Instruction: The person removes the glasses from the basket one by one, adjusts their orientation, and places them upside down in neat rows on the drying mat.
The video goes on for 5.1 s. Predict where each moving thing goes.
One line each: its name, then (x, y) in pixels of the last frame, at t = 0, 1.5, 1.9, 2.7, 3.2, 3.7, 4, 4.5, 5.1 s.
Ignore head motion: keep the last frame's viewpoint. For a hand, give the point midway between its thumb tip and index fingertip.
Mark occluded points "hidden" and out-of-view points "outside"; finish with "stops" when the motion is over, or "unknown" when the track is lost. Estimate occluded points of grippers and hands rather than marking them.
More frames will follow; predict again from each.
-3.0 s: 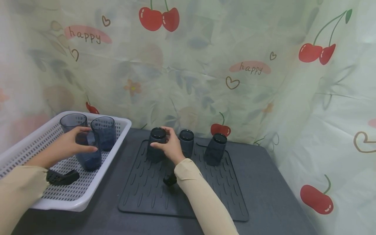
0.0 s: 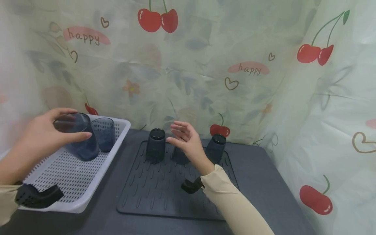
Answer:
dark blue translucent glass: (78, 136) (145, 162) (149, 164) (153, 168) (158, 170) (162, 173) (169, 177) (180, 179) (191, 178)
left hand: (88, 121) (140, 151) (143, 154) (146, 158) (148, 163) (152, 171) (151, 172) (148, 189) (145, 207)
right hand: (172, 130) (162, 161) (161, 164) (165, 168) (171, 165) (178, 160) (180, 159) (185, 161) (195, 162)

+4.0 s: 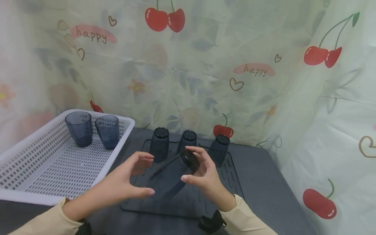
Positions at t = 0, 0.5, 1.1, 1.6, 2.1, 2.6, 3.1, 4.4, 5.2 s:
dark blue translucent glass: (173, 176) (183, 178) (194, 177) (207, 177) (216, 174) (220, 170) (223, 174) (222, 178) (219, 178)
left hand: (155, 170) (152, 187) (149, 205) stops
right hand: (185, 159) (189, 160) (199, 162) (212, 162) (222, 158) (224, 157) (225, 157) (223, 163) (220, 165)

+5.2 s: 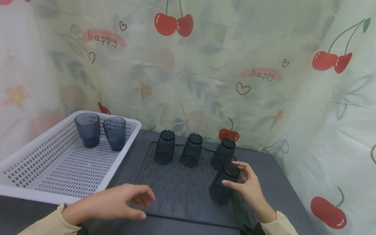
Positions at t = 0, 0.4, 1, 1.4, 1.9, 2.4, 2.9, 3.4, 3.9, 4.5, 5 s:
left hand: (153, 204) (153, 204) (154, 204) (154, 200) (152, 178) (136, 139) (118, 105) (103, 97) (95, 107) (94, 113) (92, 115)

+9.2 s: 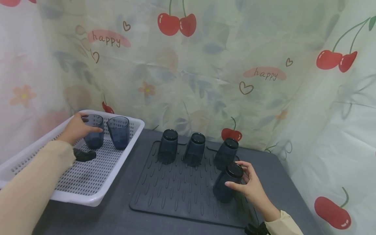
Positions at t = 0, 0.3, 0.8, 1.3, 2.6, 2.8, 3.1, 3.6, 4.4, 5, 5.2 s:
dark blue translucent glass: (93, 132) (93, 132) (90, 134) (87, 132) (89, 122) (92, 120) (97, 117) (118, 126) (152, 147) (164, 158) (168, 161)
left hand: (97, 121) (97, 122) (94, 123) (91, 121) (94, 109) (98, 108) (103, 107) (119, 118) (152, 138) (165, 149) (168, 151)
right hand: (229, 169) (230, 169) (230, 169) (229, 169) (235, 160) (238, 156) (239, 154) (235, 153) (216, 158) (200, 163) (195, 165)

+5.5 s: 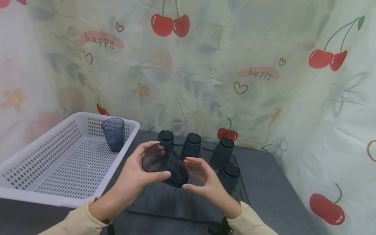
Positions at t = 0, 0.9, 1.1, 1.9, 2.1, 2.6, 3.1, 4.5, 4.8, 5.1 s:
dark blue translucent glass: (166, 165) (171, 170) (172, 170) (179, 173) (180, 175) (182, 176) (188, 179) stops
left hand: (166, 155) (170, 160) (170, 160) (168, 169) (168, 172) (173, 179) (169, 183) (165, 205) stops
right hand: (185, 168) (180, 175) (181, 175) (196, 169) (198, 167) (198, 164) (196, 164) (192, 161) stops

